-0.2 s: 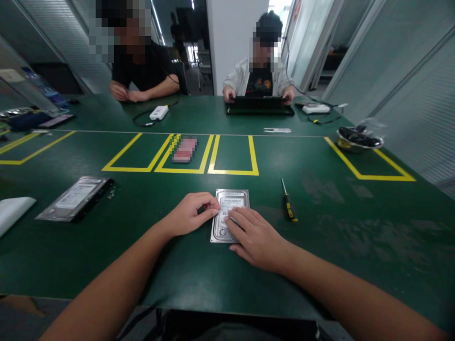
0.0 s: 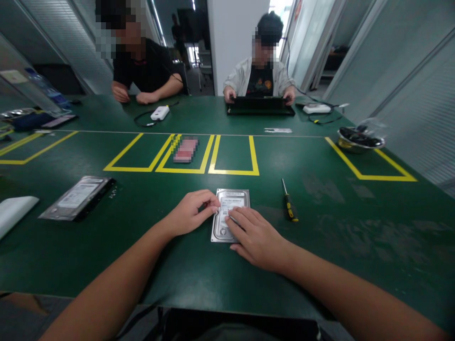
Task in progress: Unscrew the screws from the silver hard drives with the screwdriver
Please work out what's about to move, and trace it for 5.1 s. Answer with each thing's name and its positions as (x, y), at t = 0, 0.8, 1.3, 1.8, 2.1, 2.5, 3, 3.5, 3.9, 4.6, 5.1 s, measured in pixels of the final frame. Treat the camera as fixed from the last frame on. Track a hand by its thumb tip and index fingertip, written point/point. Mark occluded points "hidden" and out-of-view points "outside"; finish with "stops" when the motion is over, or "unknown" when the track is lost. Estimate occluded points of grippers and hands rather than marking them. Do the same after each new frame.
black and yellow screwdriver: (289, 204) (289, 204) (289, 204) (289, 204) (289, 204) (289, 204) (289, 204) (289, 204) (284, 189) (279, 191) (266, 176)
right hand: (233, 247)/(225, 222) (233, 248)/(225, 222) (233, 247)/(225, 222) (233, 247)/(225, 222) (233, 247)/(225, 222) (233, 247)/(225, 222) (233, 247)/(225, 222) (233, 248)/(225, 223) (271, 206)/(273, 205) (288, 199)/(286, 194) (273, 175)/(274, 164)

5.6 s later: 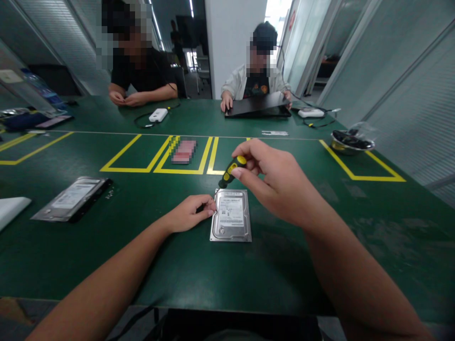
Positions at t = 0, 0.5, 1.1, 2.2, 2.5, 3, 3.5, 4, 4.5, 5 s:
black and yellow screwdriver: (228, 176) (224, 187) (223, 187) (220, 190) (218, 191) stops
right hand: (237, 171)/(234, 163) (227, 183)/(224, 177) (226, 183)/(223, 178) (225, 185)/(217, 179) (218, 185)/(213, 180) (219, 186)/(204, 183) (218, 187)/(201, 187) (213, 188)/(204, 186) (213, 188)/(206, 184) (212, 189)/(209, 183)

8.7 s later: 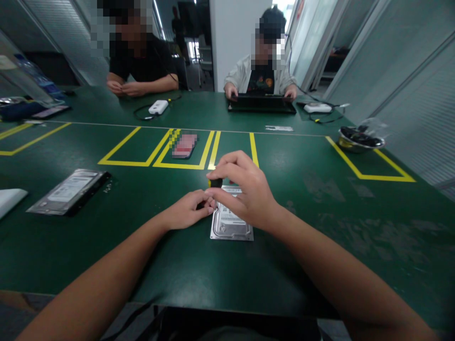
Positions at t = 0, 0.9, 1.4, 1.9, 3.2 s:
right hand: (212, 189)/(209, 180) (216, 185)/(209, 179) (220, 183)/(207, 180) (213, 190)/(204, 179) (217, 184)/(206, 180)

